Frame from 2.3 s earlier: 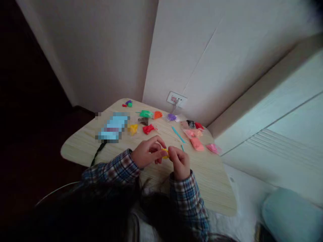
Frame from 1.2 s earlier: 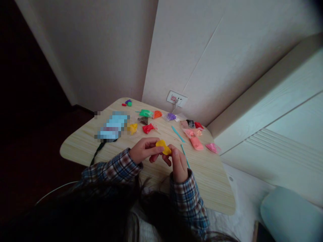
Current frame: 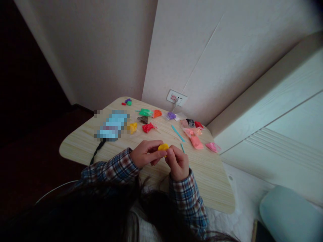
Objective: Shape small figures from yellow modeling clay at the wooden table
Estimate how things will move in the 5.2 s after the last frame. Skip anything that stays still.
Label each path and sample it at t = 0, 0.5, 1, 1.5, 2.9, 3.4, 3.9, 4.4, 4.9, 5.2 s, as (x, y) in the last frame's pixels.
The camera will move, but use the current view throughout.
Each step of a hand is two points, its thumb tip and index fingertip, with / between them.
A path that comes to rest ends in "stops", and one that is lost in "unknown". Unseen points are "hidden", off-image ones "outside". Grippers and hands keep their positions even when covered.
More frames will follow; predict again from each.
small piece of yellow modeling clay: (164, 147) (164, 148) (164, 148) (168, 146) (163, 148) (166, 149) (169, 150) (167, 152) (166, 150) (164, 149)
left hand: (170, 152)/(161, 157) (167, 148)/(161, 158) (162, 147)/(160, 158) (169, 153)/(162, 155) (164, 143)/(158, 157) (163, 145)/(158, 165) (168, 156)/(163, 164) (170, 159)/(160, 164) (167, 153)/(157, 163) (168, 155)/(160, 161)
right hand: (170, 148)/(166, 162) (172, 151)/(167, 162) (161, 150)/(160, 160) (168, 148)/(163, 158) (157, 154)/(157, 157) (167, 149)/(161, 161) (172, 150)/(165, 163) (171, 153)/(163, 164) (173, 154)/(162, 161) (168, 151)/(165, 163)

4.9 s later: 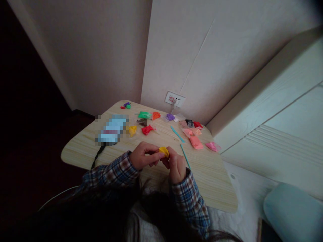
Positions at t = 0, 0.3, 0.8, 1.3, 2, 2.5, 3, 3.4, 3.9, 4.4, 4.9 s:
small piece of yellow modeling clay: (165, 151) (163, 151) (163, 149) (162, 151) (163, 152) (164, 149) (164, 153) (162, 158) (161, 158) (161, 154) (164, 152)
left hand: (166, 155)/(157, 165) (166, 156)/(159, 162) (165, 153)/(160, 160) (165, 152)/(160, 160) (162, 150)/(160, 161) (169, 156)/(161, 157) (164, 151)/(160, 159) (165, 155)/(158, 161) (164, 153)/(158, 161) (164, 149)/(159, 158) (163, 148)/(160, 160)
right hand: (171, 155)/(161, 163) (167, 153)/(165, 165) (168, 152)/(163, 162) (171, 153)/(162, 163) (166, 153)/(165, 165) (169, 152)/(166, 164) (162, 159)/(158, 169) (166, 157)/(164, 166) (161, 156)/(160, 168) (161, 157)/(160, 165) (166, 152)/(163, 166)

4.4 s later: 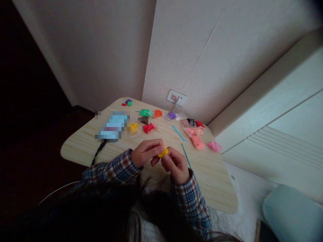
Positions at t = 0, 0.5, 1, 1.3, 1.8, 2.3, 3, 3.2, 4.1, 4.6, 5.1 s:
left hand: (166, 148)/(160, 156) (165, 146)/(161, 158) (165, 146)/(160, 157) (165, 146)/(159, 157) (165, 147)/(159, 161) (168, 159)/(162, 166) (169, 155)/(162, 164) (168, 150)/(162, 161) (167, 149)/(158, 160) (166, 150)/(160, 163) (169, 155)/(160, 163)
right hand: (163, 155)/(161, 163) (168, 151)/(164, 165) (164, 153)/(163, 163) (161, 154)/(159, 163) (168, 153)/(164, 164) (175, 154)/(167, 169) (169, 153)/(167, 167) (170, 153)/(166, 166) (162, 155)/(163, 165) (170, 151)/(164, 166) (171, 150)/(164, 165)

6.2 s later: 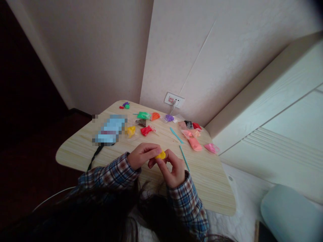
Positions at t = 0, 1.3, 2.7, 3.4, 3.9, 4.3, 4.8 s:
left hand: (164, 150)/(156, 162) (164, 151)/(159, 161) (157, 156)/(164, 162) (160, 159)/(168, 163) (160, 156)/(168, 161) (159, 155)/(168, 160) (159, 158)/(166, 164)
right hand: (156, 159)/(156, 166) (159, 156)/(162, 143) (160, 160)/(158, 151) (160, 159)/(158, 151) (160, 161)/(158, 151) (159, 161)/(159, 150) (160, 161)/(162, 152)

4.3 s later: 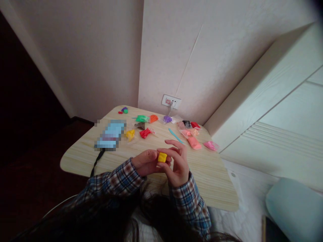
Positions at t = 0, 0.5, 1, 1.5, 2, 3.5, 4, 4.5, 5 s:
left hand: (157, 156)/(166, 160) (157, 159)/(165, 164) (158, 162)/(163, 166) (158, 162)/(164, 166) (157, 159)/(163, 165) (159, 159)/(163, 166) (157, 156)/(169, 160) (159, 156)/(168, 162) (159, 156)/(165, 163)

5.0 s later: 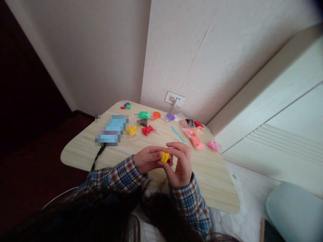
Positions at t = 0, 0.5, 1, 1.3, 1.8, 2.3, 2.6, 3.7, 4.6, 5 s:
left hand: (163, 154)/(168, 161) (163, 156)/(169, 161) (163, 154)/(171, 164) (163, 153)/(170, 161) (163, 155)/(170, 161) (161, 157)/(168, 163) (161, 156)/(167, 163) (163, 158)/(168, 165) (162, 161)/(167, 168) (162, 162)/(165, 165)

